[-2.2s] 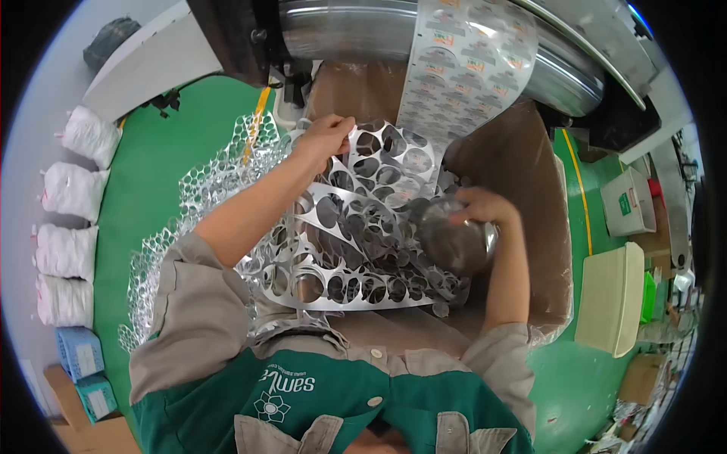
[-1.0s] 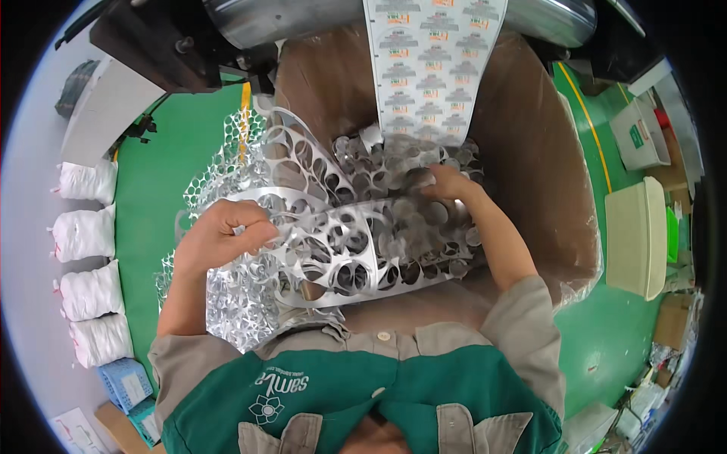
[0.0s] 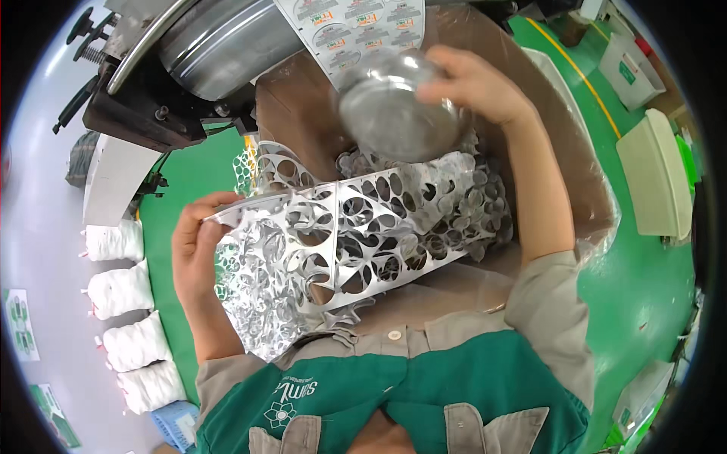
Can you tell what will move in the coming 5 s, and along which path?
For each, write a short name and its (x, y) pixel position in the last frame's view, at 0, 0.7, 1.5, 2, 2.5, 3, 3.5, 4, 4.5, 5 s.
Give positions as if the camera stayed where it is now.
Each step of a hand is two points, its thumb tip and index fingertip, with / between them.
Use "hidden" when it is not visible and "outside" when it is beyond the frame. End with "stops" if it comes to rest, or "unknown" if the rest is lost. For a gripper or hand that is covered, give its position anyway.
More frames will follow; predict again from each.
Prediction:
stainless steel bowl: (403, 107) (417, 148) (430, 122) (510, 184) (433, 129) (416, 151) (397, 177) (367, 110) (472, 190) (384, 174)
perforated silver foil strip: (341, 233) (337, 234) (273, 211) (216, 233) (296, 214) (334, 239) (323, 262) (324, 263) (330, 245) (301, 272)
left hand: (213, 219)/(219, 219) (172, 185)/(179, 165) (138, 162)/(150, 113) (64, 266)/(67, 196) (106, 257)/(113, 232) (292, 244)/(285, 183) (234, 298)/(253, 283) (192, 253)/(200, 221) (272, 257)/(266, 237) (127, 335)/(120, 326)
right hand: (425, 90)/(417, 76) (429, 133)/(422, 118) (498, 68)/(467, 53) (479, 195)/(475, 181) (457, 120)/(459, 117) (427, 157)/(428, 137) (410, 139)/(412, 138) (453, 61)/(422, 54) (457, 161)/(457, 146) (418, 144)/(416, 136)

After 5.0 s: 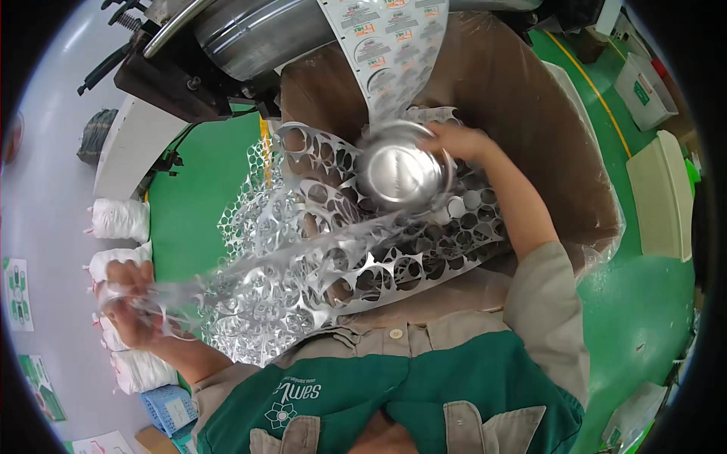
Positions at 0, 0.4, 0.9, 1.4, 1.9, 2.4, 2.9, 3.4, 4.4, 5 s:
stainless steel bowl: (404, 168) (417, 153) (439, 125) (500, 179) (483, 67) (463, 95) (439, 127) (411, 165) (486, 61) (460, 169)
perforated silver foil strip: (318, 250) (329, 237) (351, 217) (333, 206) (349, 207) (380, 239) (327, 218) (282, 219) (335, 248) (391, 244)
left hand: (132, 295)/(127, 286) (164, 244)/(156, 236) (322, 146)/(321, 118) (178, 147)/(186, 129) (259, 186)/(245, 159) (333, 243)/(352, 211) (213, 208)/(221, 176) (138, 246)/(119, 213) (337, 214)/(323, 165) (354, 256)/(373, 242)
right hand: (440, 143)/(438, 135) (464, 171)/(468, 154) (448, 113)/(443, 93) (463, 180)/(465, 164) (515, 91)/(497, 82) (466, 126)/(468, 110) (446, 185)/(447, 172) (461, 114)/(438, 120) (512, 74)/(483, 62) (448, 159)/(456, 141)

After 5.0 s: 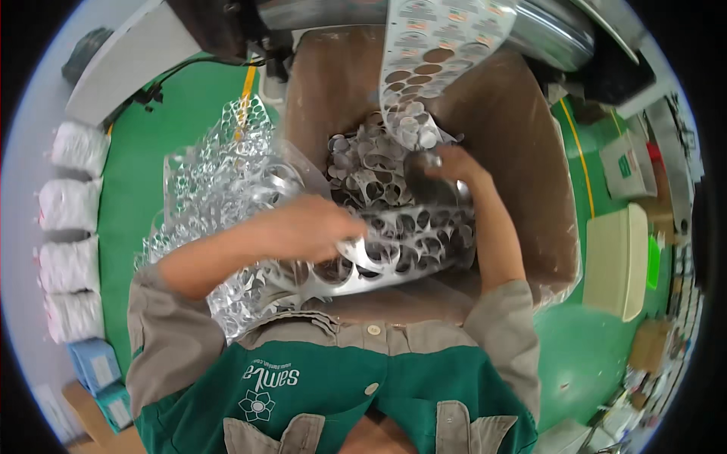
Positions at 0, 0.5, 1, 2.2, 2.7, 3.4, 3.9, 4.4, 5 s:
stainless steel bowl: (437, 182) (461, 106) (429, 190) (453, 210) (469, 104) (475, 100) (470, 99) (464, 98) (421, 159)
perforated silver foil strip: (369, 241) (351, 212) (328, 213) (335, 226) (356, 223) (361, 199) (347, 219) (353, 258) (318, 178)
left hand: (328, 245)/(351, 234) (256, 185)/(269, 174) (243, 204)/(248, 190) (245, 222)/(246, 207) (340, 244)/(355, 178) (253, 137)/(286, 113) (254, 161)/(272, 143) (332, 260)/(351, 243) (277, 105)/(289, 98)
right hand: (430, 169)/(440, 155) (524, 107)/(509, 86) (427, 168)/(437, 154) (450, 187)/(453, 173) (529, 119)/(502, 100) (523, 104)/(514, 91) (448, 176)/(453, 171) (520, 94)/(509, 81) (450, 213)/(453, 200)

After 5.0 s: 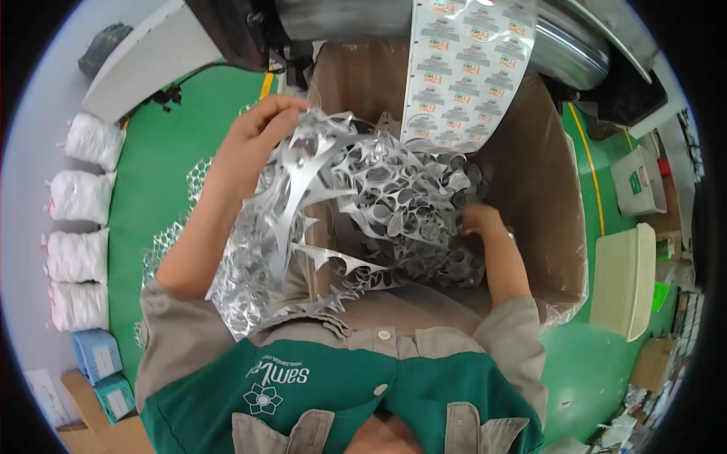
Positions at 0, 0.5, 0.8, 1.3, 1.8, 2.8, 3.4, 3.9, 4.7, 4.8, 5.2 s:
stainless steel bowl: (435, 175) (409, 207) (429, 202) (474, 192) (462, 224) (454, 161) (440, 165) (429, 168) (474, 131) (479, 126) (503, 107)
perforated silver foil strip: (335, 193) (356, 292) (373, 266) (370, 264) (376, 273) (382, 260) (335, 221) (271, 212) (274, 242) (283, 223) (255, 206)
left hand: (297, 119)/(309, 112) (333, 301)/(355, 282) (352, 258)/(344, 214) (350, 242)/(340, 231) (351, 232)/(352, 223) (344, 268)/(382, 243) (187, 115)/(192, 72) outside unknown
right hand: (461, 229)/(464, 215) (448, 186)/(448, 181) (429, 224)/(428, 202) (545, 182)/(525, 152) (459, 203)/(467, 197) (465, 160)/(466, 143) (457, 212)/(461, 199) (495, 156)/(487, 152) (438, 228)/(442, 215) (457, 244)/(461, 231) (516, 155)/(497, 134)

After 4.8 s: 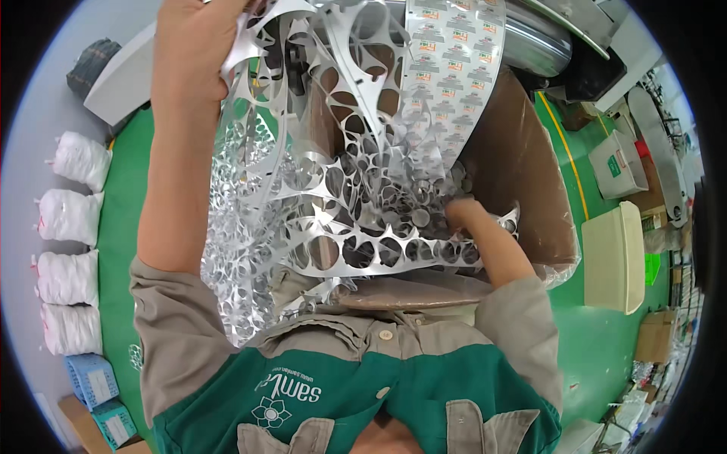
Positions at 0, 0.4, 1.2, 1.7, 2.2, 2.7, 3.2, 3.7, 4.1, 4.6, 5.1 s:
stainless steel bowl: (463, 115) (482, 97) (460, 141) (448, 164) (506, 102) (462, 201) (455, 229) (426, 211) (465, 145) (438, 167) (415, 187)
perforated silver foil strip: (329, 159) (314, 135) (354, 180) (361, 221) (370, 175) (348, 202) (376, 228) (357, 199) (370, 198) (379, 176) (353, 186)
left hand: outside outside (140, 41)/(163, 6) (282, 184)/(292, 112) (316, 68)/(333, 43) (342, 132)/(349, 106) (355, 225)/(370, 205) (280, 118)/(281, 87) (331, 166)/(366, 161) (356, 95)/(372, 92) (380, 45)/(383, 32)
right hand: (451, 230)/(453, 218) (498, 137)/(479, 122) (430, 205)/(427, 195) (454, 174)/(464, 158) (560, 123)/(540, 102) (465, 191)/(465, 182) (445, 210)/(458, 199) (455, 193)/(453, 183) (491, 142)/(485, 132) (457, 188)/(461, 178) (477, 170)/(472, 170)

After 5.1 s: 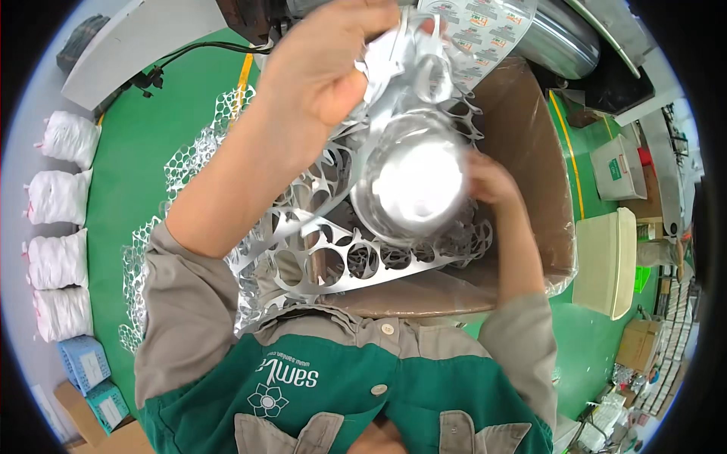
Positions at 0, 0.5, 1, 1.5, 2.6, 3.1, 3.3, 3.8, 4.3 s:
stainless steel bowl: (413, 178) (426, 203) (474, 215) hidden (472, 123) (461, 172) (457, 187) (414, 185) (502, 92)
perforated silver foil strip: (346, 182) (356, 153) (364, 148) (352, 145) (303, 196) (310, 228) (347, 232) (341, 220) (347, 184)
left hand: (390, 25)/(395, 9) (341, 17)/outside (326, 25)/(332, 1) outside (183, 177)/(181, 107) (125, 170)/(117, 141) (341, 195)/(361, 139) (262, 145)/(311, 134) (320, 98)/(334, 87)
right hand: (482, 168)/(476, 166) (476, 197)/(460, 172) (473, 197)/(477, 186) (446, 218)/(453, 209) (523, 137)/(487, 120) (448, 203)/(453, 193) (456, 175)/(467, 163) (449, 169)/(450, 164) (552, 137)/(528, 110)

